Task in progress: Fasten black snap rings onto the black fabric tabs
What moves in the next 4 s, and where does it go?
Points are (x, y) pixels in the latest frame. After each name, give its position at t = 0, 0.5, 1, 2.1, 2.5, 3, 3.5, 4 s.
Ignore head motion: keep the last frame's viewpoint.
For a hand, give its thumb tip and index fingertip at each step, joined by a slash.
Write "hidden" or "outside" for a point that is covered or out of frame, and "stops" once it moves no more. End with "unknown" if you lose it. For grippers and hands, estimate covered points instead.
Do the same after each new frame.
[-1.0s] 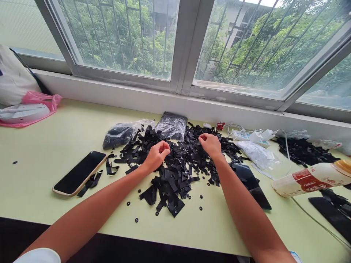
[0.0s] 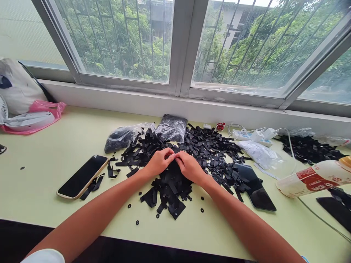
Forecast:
black fabric tab: (175, 158) (175, 159) (177, 162) (175, 158) (193, 148) hidden hidden hidden
black fabric tab: hidden hidden hidden hidden hidden (202, 148) (177, 153) (177, 157)
left hand: (176, 155)/(175, 157) (176, 155)/(173, 163) (179, 160)/(176, 166) (175, 156)/(171, 161) (167, 160)/(169, 157) (172, 158)/(173, 155) (176, 159)/(178, 150) (178, 157)/(176, 164)
right hand: (177, 158)/(174, 161) (178, 157)/(177, 162) (179, 157)/(179, 166) (177, 155)/(177, 159) (193, 148)/(192, 147) (200, 147)/(198, 146) (183, 150)/(179, 150) (179, 155)/(177, 155)

